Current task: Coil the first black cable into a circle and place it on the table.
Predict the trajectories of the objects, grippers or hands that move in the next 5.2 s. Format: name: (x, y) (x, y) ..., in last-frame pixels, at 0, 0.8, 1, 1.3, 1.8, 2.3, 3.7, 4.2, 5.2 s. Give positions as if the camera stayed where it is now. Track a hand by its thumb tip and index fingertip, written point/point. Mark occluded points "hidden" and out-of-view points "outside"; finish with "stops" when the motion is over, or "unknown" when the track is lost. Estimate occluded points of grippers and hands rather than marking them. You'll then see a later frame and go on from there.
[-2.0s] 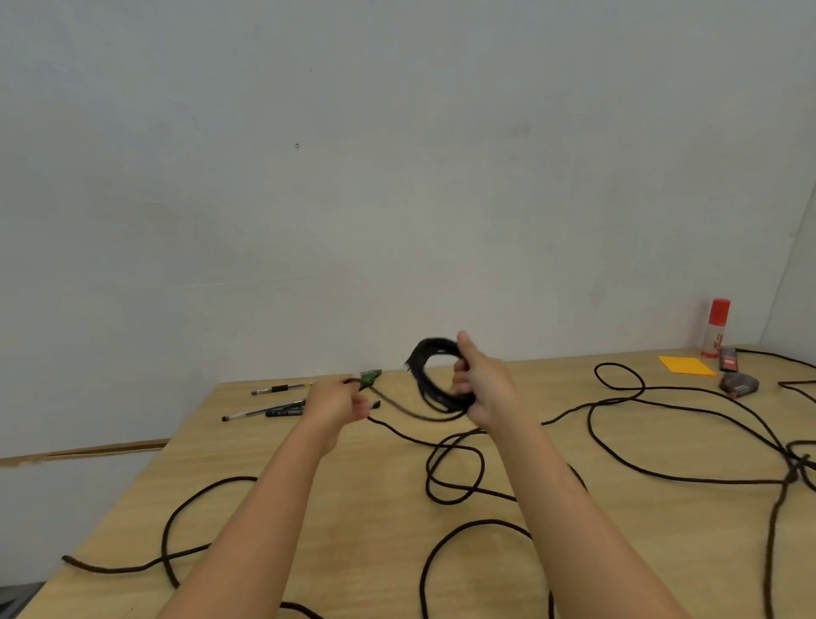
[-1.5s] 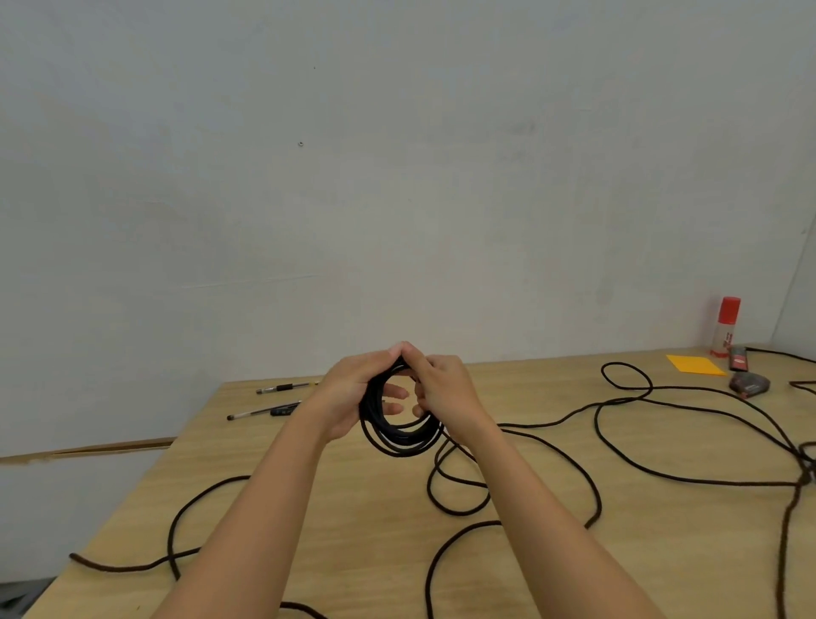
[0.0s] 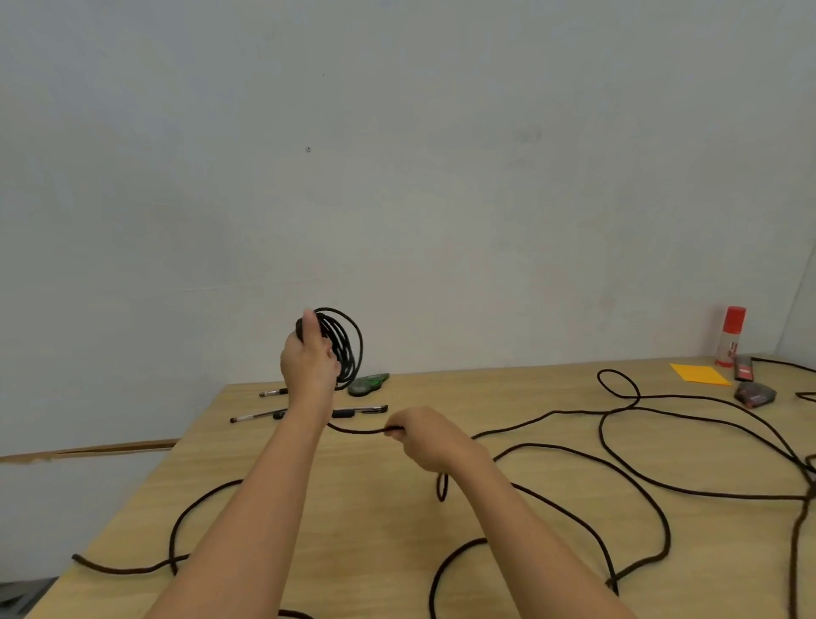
long black cable: (333, 348) (388, 421) (383, 395) (393, 393) (408, 355) (411, 373) (391, 395) (336, 353) (403, 399)
left hand: (309, 310)/(325, 340) (384, 362)/(378, 393) (366, 341)/(370, 372) (374, 342)/(381, 373) (340, 339)/(387, 365) (371, 375)/(386, 367) (389, 346)/(376, 366) (333, 310)/(340, 339) (395, 344)/(382, 375)
right hand: (393, 426)/(385, 432) (407, 360)/(407, 382) (407, 336)/(378, 376) (410, 388)/(396, 384) (420, 332)/(419, 342) (415, 347)/(425, 359) (386, 362)/(402, 394) (412, 436)/(419, 442) (421, 336)/(385, 372)

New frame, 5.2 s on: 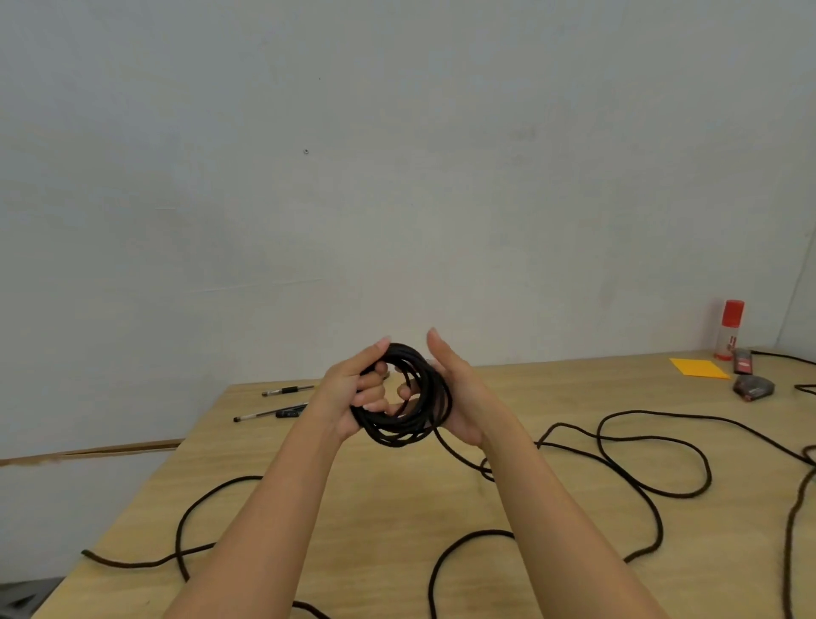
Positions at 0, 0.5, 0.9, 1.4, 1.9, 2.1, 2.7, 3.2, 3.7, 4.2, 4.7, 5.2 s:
long black cable: (400, 394) (399, 395) (406, 410) (416, 343) (427, 355) (422, 373) (403, 393) (354, 353) (384, 389) (407, 400) (413, 384) (410, 404)
left hand: (392, 341)/(380, 372) (402, 340)/(387, 377) (403, 352)/(392, 381) (375, 386)/(398, 405) (392, 368)/(402, 358) (380, 338)/(404, 356) (405, 332)/(392, 366) (330, 311)/(329, 335) (391, 352)/(383, 378) (416, 381)/(390, 381) (408, 339)/(420, 360) (409, 341)/(402, 375)
right hand: (417, 333)/(382, 369) (403, 361)/(409, 382) (390, 336)/(392, 381) (418, 285)/(430, 322) (429, 294)/(447, 327) (414, 313)/(436, 344) (405, 322)/(405, 378) (414, 376)/(421, 411) (385, 396)/(380, 400) (387, 349)/(399, 372) (424, 332)/(416, 358) (396, 340)/(398, 376)

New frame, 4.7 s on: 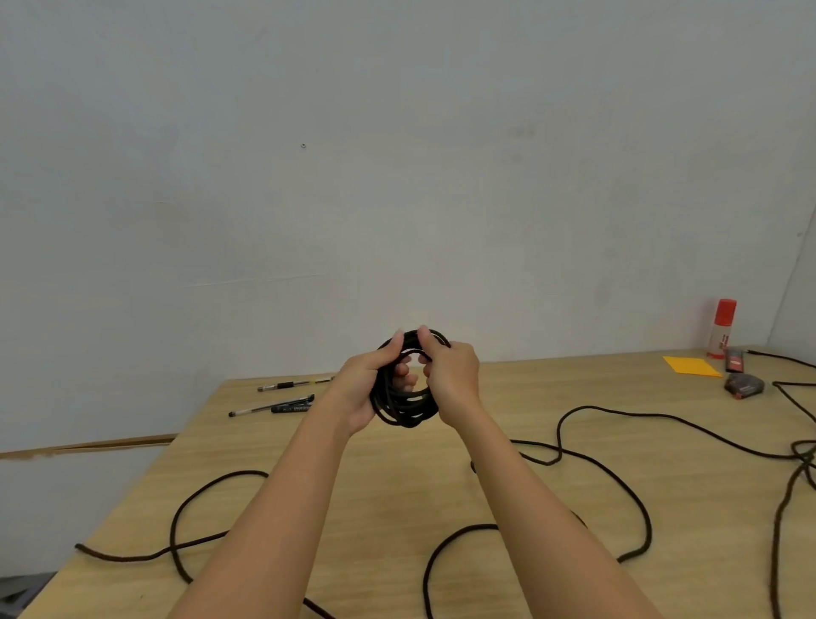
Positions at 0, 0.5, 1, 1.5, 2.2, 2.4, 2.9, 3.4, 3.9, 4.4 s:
long black cable: (409, 379) (406, 399) (419, 348) (417, 358) (391, 390) (391, 382) (351, 353) (393, 389) (408, 400) (419, 377)
left hand: (405, 334)/(416, 355) (405, 336)/(399, 370) (358, 361)/(411, 412) (392, 359)/(414, 350) (413, 347)/(387, 369) (407, 341)/(386, 360) (341, 316)/(342, 350) (400, 354)/(394, 376) (420, 379)/(409, 380) (422, 344)/(421, 357)
right hand: (421, 327)/(413, 353) (392, 335)/(395, 371) (426, 297)/(436, 333) (420, 311)/(434, 338) (397, 335)/(405, 378) (403, 331)/(420, 373) (422, 395)/(412, 397) (379, 388)/(386, 366) (398, 354)/(434, 377) (444, 317)/(430, 354)

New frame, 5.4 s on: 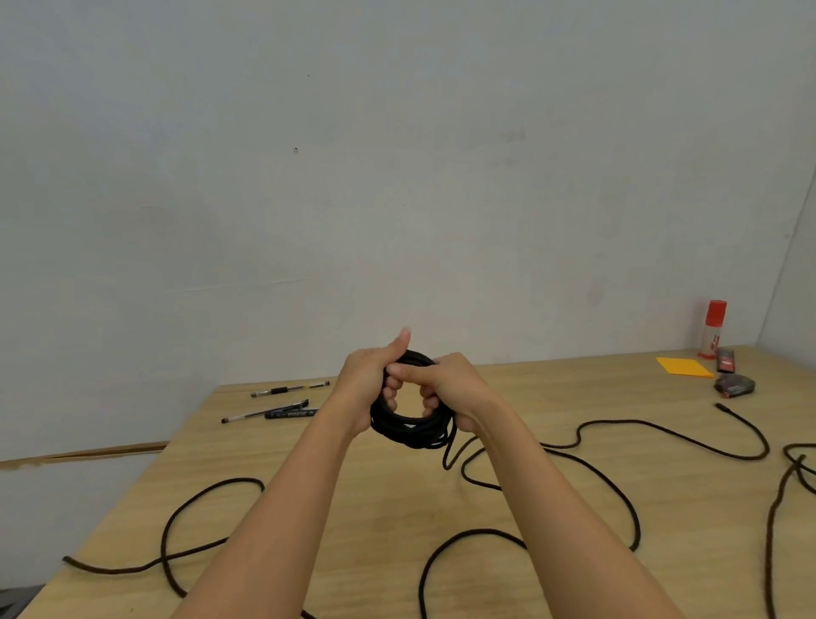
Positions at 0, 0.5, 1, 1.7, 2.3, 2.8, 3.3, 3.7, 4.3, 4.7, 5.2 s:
long black cable: (413, 401) (452, 321) (405, 384) (480, 334) (450, 362) (398, 382) (409, 391) (401, 397) (363, 362) (352, 386) (394, 416)
left hand: (411, 326)/(398, 369) (407, 404)/(406, 414) (383, 321)/(416, 352) (392, 408)/(381, 428) (368, 369)/(370, 375) (389, 325)/(421, 347) (398, 375)/(421, 375) (385, 386)/(390, 384) (343, 320)/(335, 344) (360, 343)/(362, 377) (391, 350)/(388, 392)
right hand: (385, 371)/(403, 384) (460, 287)/(470, 309) (401, 344)/(401, 362) (490, 303)/(492, 334) (458, 333)/(456, 348) (395, 347)/(402, 364) (395, 356)/(408, 381) (393, 359)/(413, 393) (410, 388)/(418, 406) (398, 399)/(391, 402) (390, 359)/(419, 350)

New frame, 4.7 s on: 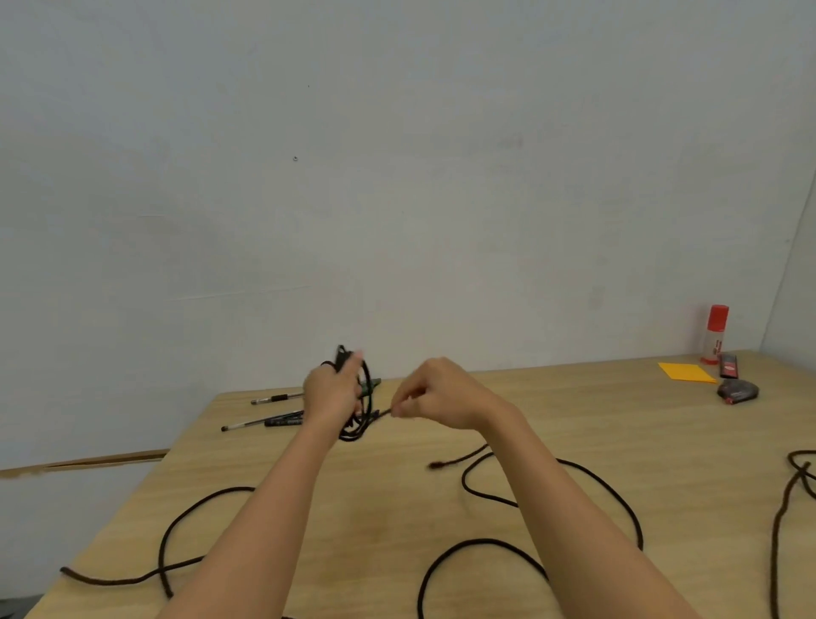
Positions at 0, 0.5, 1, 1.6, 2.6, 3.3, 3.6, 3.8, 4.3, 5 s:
long black cable: (351, 394) (393, 425) (388, 395) (396, 404) (390, 404) (414, 353) (405, 394) (397, 405) (391, 421) (376, 418)
left hand: (359, 351)/(361, 385) (390, 358)/(387, 401) (383, 368)/(374, 379) (404, 343)/(404, 377) (404, 351)/(376, 384) (407, 378)/(427, 368) (363, 367)/(398, 385) (364, 343)/(408, 402) (398, 397)/(378, 410) (378, 398)/(386, 403)
right hand: (397, 407)/(390, 411) (388, 367)/(418, 358) (394, 382)/(392, 386) (418, 355)/(409, 378) (384, 391)/(379, 386) (419, 344)/(430, 341) (410, 379)/(420, 376) (399, 388)/(410, 385) (387, 420)/(397, 383) (422, 371)/(411, 382)

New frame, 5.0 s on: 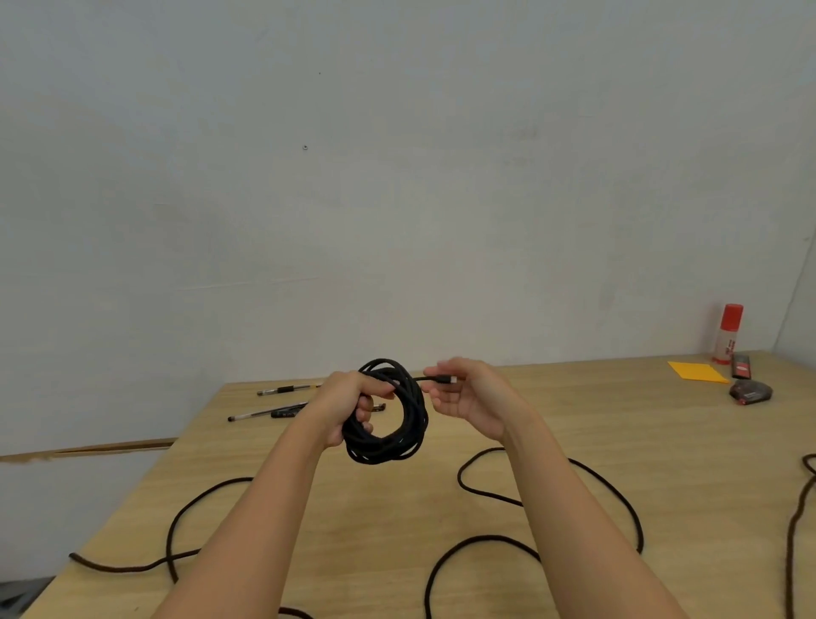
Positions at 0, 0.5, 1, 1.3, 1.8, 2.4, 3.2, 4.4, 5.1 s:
long black cable: (385, 412) (404, 419) (390, 418) (384, 433) (385, 427) (383, 417) (395, 426) (394, 418) (408, 426)
left hand: (387, 391)/(395, 397) (411, 396)/(401, 401) (392, 368)/(396, 388) (399, 387)/(394, 404) (398, 384)/(398, 393) (392, 371)/(388, 381) (408, 382)/(406, 390) (388, 372)/(388, 385) (409, 383)/(416, 383)
right hand: (432, 366)/(421, 376) (413, 402)/(420, 405) (408, 368)/(403, 386) (423, 383)/(416, 385) (413, 402)/(405, 392) (405, 387)/(406, 388) (427, 406)/(434, 404) (413, 394)/(427, 395) (437, 416)/(439, 406)

